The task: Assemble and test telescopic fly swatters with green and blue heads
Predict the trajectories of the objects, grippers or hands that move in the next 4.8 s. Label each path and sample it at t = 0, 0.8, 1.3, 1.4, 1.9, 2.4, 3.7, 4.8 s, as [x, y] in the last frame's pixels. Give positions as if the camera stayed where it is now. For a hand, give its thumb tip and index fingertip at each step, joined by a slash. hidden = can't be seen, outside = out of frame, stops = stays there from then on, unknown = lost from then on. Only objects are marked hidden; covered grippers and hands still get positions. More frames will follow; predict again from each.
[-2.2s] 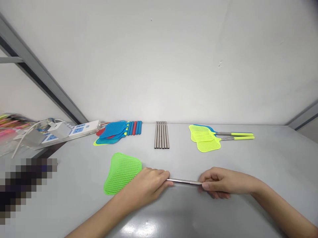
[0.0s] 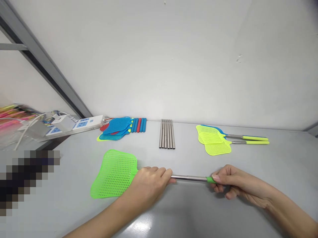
green telescopic fly swatter: [165, 176] [166, 175] [165, 174] [164, 176] [163, 182] [162, 186] [167, 150] [161, 166]
left hand: [174, 178]/[164, 184] [175, 179]/[165, 184] [175, 179]/[165, 184] [175, 179]/[165, 184] [177, 186]/[168, 191] [178, 190]/[170, 196] [168, 160]/[175, 162] [138, 147]/[138, 140]
right hand: [214, 180]/[218, 193] [212, 179]/[217, 194] [210, 183]/[219, 192] [210, 184]/[228, 195] [210, 192]/[216, 206] [207, 195]/[212, 212] [205, 173]/[200, 188] [198, 190]/[201, 204]

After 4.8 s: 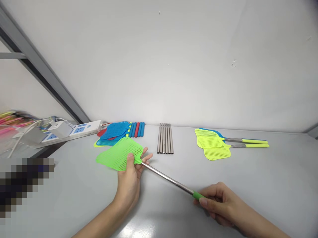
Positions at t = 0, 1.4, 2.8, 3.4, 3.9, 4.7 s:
green telescopic fly swatter: [159, 173] [163, 181] [165, 172] [167, 173] [166, 172] [162, 179]
left hand: [135, 153]/[136, 146] [137, 163]/[139, 156] [157, 159]/[162, 160] [152, 161]/[161, 159] [150, 162]/[163, 160] [149, 162]/[160, 180]
right hand: [198, 199]/[201, 213] [202, 200]/[203, 216] [200, 189]/[198, 206] [201, 187]/[198, 204] [204, 184]/[202, 203] [215, 168]/[209, 181]

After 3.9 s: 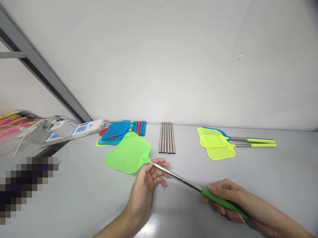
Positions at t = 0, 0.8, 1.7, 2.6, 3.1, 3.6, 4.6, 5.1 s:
green telescopic fly swatter: [169, 173] [165, 180] [162, 194] [160, 202] [158, 205] [156, 206] [156, 211] [157, 194]
left hand: [153, 163]/[165, 161] [151, 163]/[162, 181] [170, 177]/[168, 201] [176, 186]/[170, 212] [172, 185]/[167, 212] [172, 186]/[166, 214] [174, 188]/[168, 220] [175, 179]/[174, 207]
right hand: [208, 186]/[206, 206] [220, 170]/[214, 182] [215, 172]/[214, 190] [216, 196]/[223, 218] [212, 198]/[221, 222] [208, 200]/[214, 225] [210, 202]/[213, 226] [211, 199]/[206, 210]

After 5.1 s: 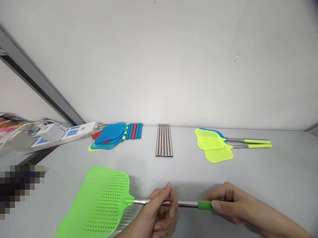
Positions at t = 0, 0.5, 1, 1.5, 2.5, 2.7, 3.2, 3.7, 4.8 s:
green telescopic fly swatter: [154, 202] [162, 183] [163, 185] [164, 185] [166, 175] [167, 174] [166, 175] [168, 174] [173, 175]
left hand: [173, 185]/[172, 216] [159, 171]/[166, 187] [162, 172]/[170, 188] [163, 172]/[169, 185] [168, 178]/[177, 175] [169, 179]/[177, 175] [167, 176]/[176, 175] [159, 166]/[168, 169] [148, 158]/[153, 154]
right hand: [210, 206]/[206, 217] [209, 191]/[223, 211] [209, 189]/[223, 206] [209, 189]/[223, 207] [208, 185]/[207, 201] [208, 183]/[207, 201] [208, 184]/[206, 201] [209, 184]/[206, 199] [208, 185]/[210, 203]

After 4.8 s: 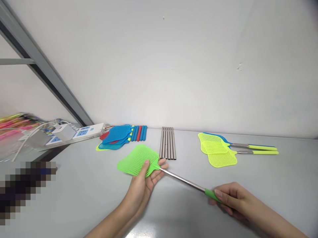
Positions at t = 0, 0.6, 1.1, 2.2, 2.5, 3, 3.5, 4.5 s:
green telescopic fly swatter: [176, 177] [177, 180] [177, 183] [179, 184] [178, 184] [179, 181] stops
left hand: [153, 159]/[157, 155] [152, 161]/[161, 159] [153, 164]/[164, 163] [155, 164]/[165, 162] [156, 167]/[165, 165] [158, 169]/[165, 166] [159, 169]/[167, 166] [159, 167]/[169, 164]
right hand: [211, 188]/[213, 208] [218, 196]/[222, 214] [219, 202]/[223, 217] [213, 208]/[211, 219] [209, 200]/[211, 208] [208, 194]/[214, 208] [211, 195]/[220, 210] [212, 194]/[230, 212]

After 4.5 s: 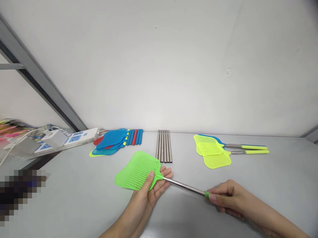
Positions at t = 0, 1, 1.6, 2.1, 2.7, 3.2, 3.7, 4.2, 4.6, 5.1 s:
left hand: [155, 172]/[165, 168] [157, 174]/[169, 171] [155, 171]/[166, 170] [154, 171]/[160, 168] [156, 174]/[166, 173] [160, 179]/[169, 177] [160, 178]/[169, 177] [161, 175]/[167, 177] stops
right hand: [208, 196]/[226, 214] [208, 199]/[213, 219] [210, 193]/[205, 212] [207, 191]/[203, 196] [208, 188]/[217, 206] [209, 190]/[215, 209] [208, 190]/[210, 210] [209, 186]/[210, 207] [210, 184]/[209, 205] [210, 185]/[207, 205]

